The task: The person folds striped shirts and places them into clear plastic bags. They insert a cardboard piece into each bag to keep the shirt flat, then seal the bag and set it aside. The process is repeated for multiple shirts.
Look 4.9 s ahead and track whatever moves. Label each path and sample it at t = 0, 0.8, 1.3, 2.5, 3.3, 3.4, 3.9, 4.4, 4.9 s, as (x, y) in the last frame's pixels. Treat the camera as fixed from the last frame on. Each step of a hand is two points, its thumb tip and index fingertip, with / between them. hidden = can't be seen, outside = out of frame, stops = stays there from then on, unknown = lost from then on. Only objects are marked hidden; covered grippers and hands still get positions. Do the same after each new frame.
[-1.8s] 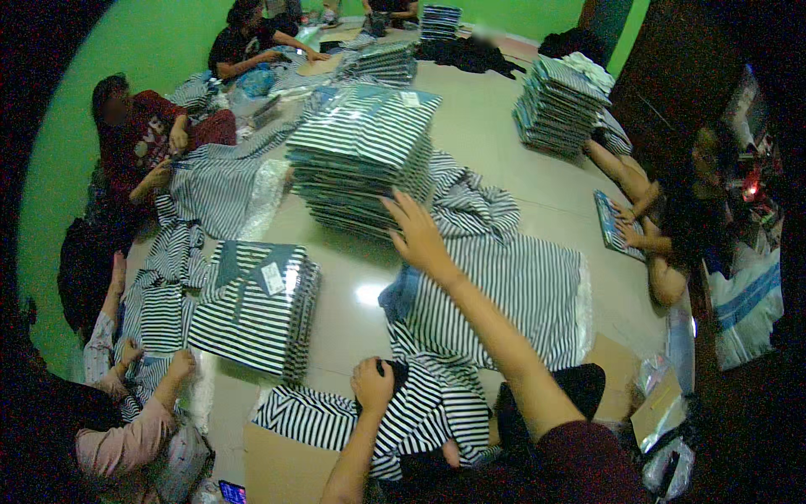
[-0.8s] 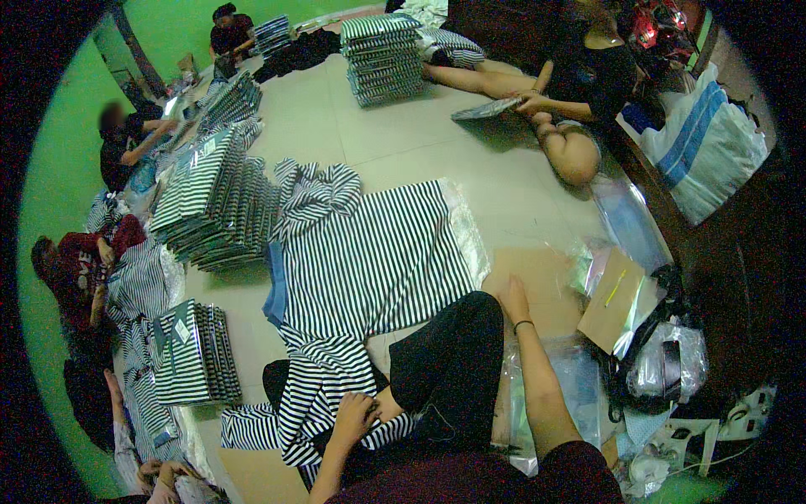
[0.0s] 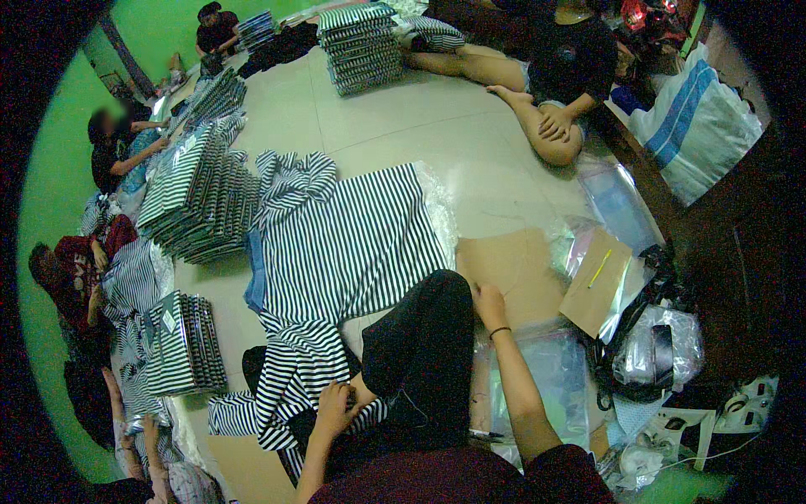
brown cardboard sheet: (510, 276) (431, 259) (344, 278) (316, 271) (308, 259) (310, 259) (304, 253) stops
striped shirt with blue collar: (346, 246) (346, 246) (346, 246) (395, 241) (375, 244) (383, 242) (387, 233) (388, 238) (391, 242)
left hand: (361, 404)/(352, 388) (412, 277)/(413, 269) (297, 280)/(284, 264) (274, 214)/(263, 207) (260, 303)/(254, 300) (270, 312)/(263, 312) (273, 306)/(269, 314) (285, 323)/(277, 326) (299, 339)/(296, 336)
right hand: (478, 290)/(480, 284) (510, 385)/(508, 380) (475, 310)/(486, 294) (379, 174)/(382, 163) (309, 303)/(295, 278) (309, 312)/(292, 288) (313, 303)/(301, 291) (305, 280)/(304, 270) (327, 300)/(330, 303)

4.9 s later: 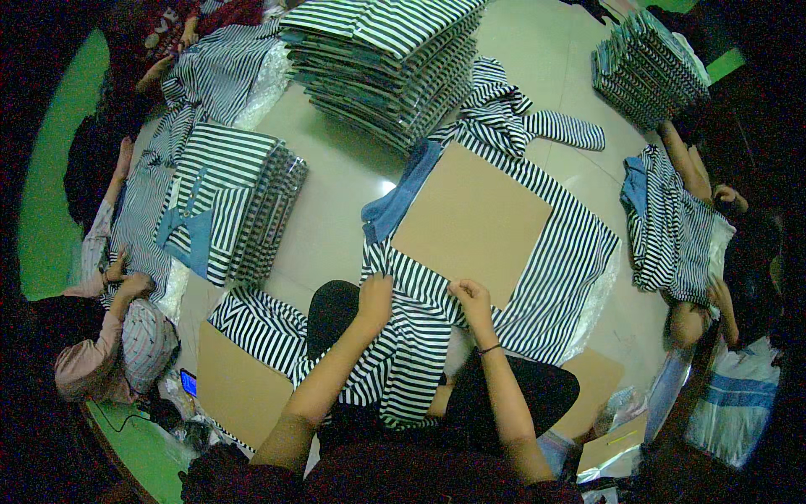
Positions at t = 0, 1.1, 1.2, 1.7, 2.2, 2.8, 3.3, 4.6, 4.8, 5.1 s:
striped shirt with blue collar: (535, 271) (537, 272) (537, 273) (533, 277) (496, 267) (490, 290) (494, 288) (487, 285) (490, 281) (484, 278)
left hand: (387, 291)/(386, 286) (339, 233)/(337, 220) (395, 235)/(403, 209) (410, 258)/(451, 228) (424, 241)/(448, 212) (419, 229)/(421, 208) (417, 230)/(415, 212) (414, 217)/(412, 205) stops
right hand: (452, 286)/(451, 288) (410, 414)/(407, 382) (413, 414)/(403, 395) (409, 418)/(394, 414) (519, 216)/(514, 204) (557, 335)/(560, 328) (568, 301)/(571, 294) (510, 299)/(520, 291) (561, 334)/(571, 332) (550, 209)/(558, 202)

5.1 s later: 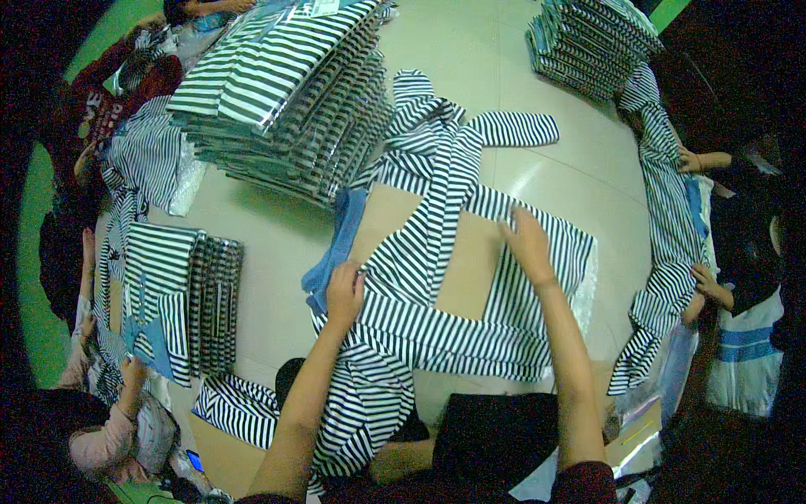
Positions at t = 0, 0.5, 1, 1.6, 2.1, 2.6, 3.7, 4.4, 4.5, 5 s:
striped shirt with blue collar: (447, 321) (450, 278) (471, 281) (468, 290) (471, 287) (461, 280) (456, 269) (474, 283) stops
left hand: (361, 276)/(357, 264) (362, 278)/(357, 268) (349, 280)/(354, 271) (354, 280)/(358, 273) (398, 279)/(398, 252) (413, 265)/(411, 235) (415, 252)/(417, 227) (356, 253)/(375, 237) (354, 251)/(372, 239) (435, 249)/(435, 238)
right hand: (507, 226)/(516, 214) (535, 153)/(534, 152) (585, 334)/(582, 331) (559, 309)/(569, 296) (553, 353)/(560, 337) (554, 246)/(560, 235) (455, 335)/(440, 332) (584, 303)/(581, 288) (587, 311)/(588, 293) (581, 267)/(579, 260)

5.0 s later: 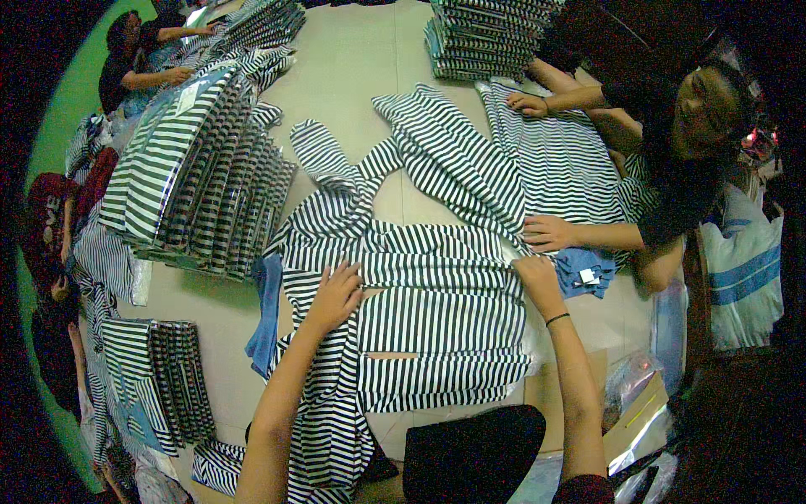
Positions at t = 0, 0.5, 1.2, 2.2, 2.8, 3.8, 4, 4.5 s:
striped shirt with blue collar: (405, 315) (408, 316) (404, 318) (374, 364) (379, 422) (379, 422) (375, 390) (376, 387)
left hand: (361, 292)/(360, 280) (360, 275)/(357, 266) (364, 281)/(358, 255) (341, 486)/(325, 471) outside outside outside (351, 487)/(334, 482)
right hand: (521, 268)/(518, 260) (508, 309)/(512, 303) (509, 283)/(516, 257) (352, 485)/(350, 469) outside outside/(381, 489) (374, 486)/(371, 470) (362, 468)/(351, 453)

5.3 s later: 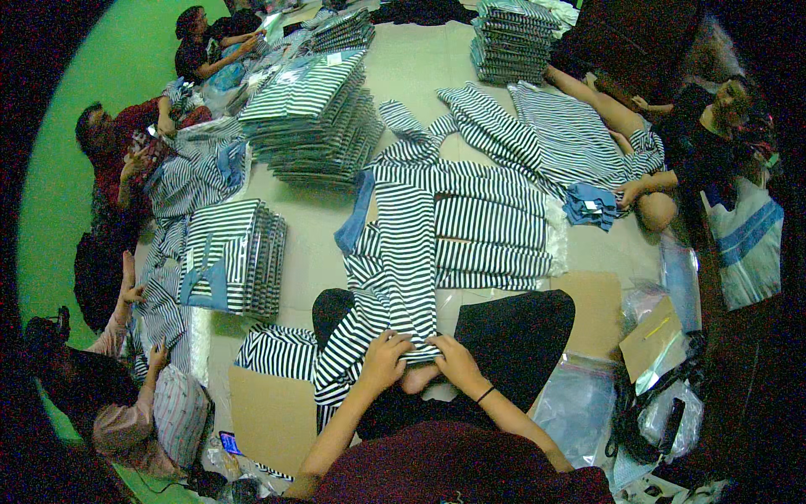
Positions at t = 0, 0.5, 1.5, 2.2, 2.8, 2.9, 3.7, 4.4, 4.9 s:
striped shirt with blue collar: (451, 224) (442, 223) (444, 228) (440, 230) (452, 232) (453, 232) (421, 237) (409, 234) (421, 234)
left hand: (403, 357)/(410, 348) (394, 339)/(394, 329) (401, 175)/(394, 174) (427, 248)/(423, 229) (498, 296)/(504, 289) (518, 290)/(521, 285) (404, 272)/(398, 265) (373, 272)/(362, 272) (406, 253)/(401, 238)
right hand: (436, 356)/(429, 339) (433, 340)/(427, 328) (423, 171)/(427, 154) (402, 183)/(401, 183) (512, 200)/(515, 194) (536, 207)/(542, 203) (410, 179)/(412, 181) (441, 194)/(442, 179) (434, 240)/(433, 231)

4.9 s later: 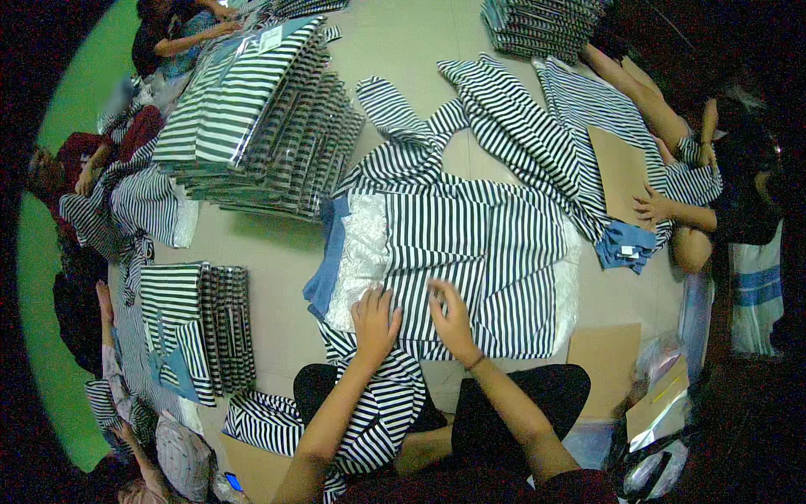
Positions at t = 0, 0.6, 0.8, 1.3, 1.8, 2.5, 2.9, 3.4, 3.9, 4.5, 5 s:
striped shirt with blue collar: (416, 271) (413, 270) (410, 269) (434, 263) (441, 279) (455, 350) (482, 397) (508, 400) (500, 404) (506, 400) (531, 405)
left hand: (397, 311)/(390, 291) (403, 216)/(395, 190) (391, 219)/(387, 192) (393, 265)/(384, 247) (449, 345)/(450, 324) (450, 273)/(442, 241) (478, 358)/(477, 351) (515, 384)/(501, 342) (488, 485)/(472, 421) (499, 478)/(461, 417) outside
right hand: (434, 299)/(432, 282) (392, 336)/(381, 330) (385, 328)/(376, 325) (439, 321)/(442, 306) (455, 321)/(452, 311) (469, 386)/(464, 357) (486, 440)/(492, 394) (507, 448)/(512, 406) (501, 456)/(501, 414) (494, 450)/(498, 398) (516, 427)/(525, 396)

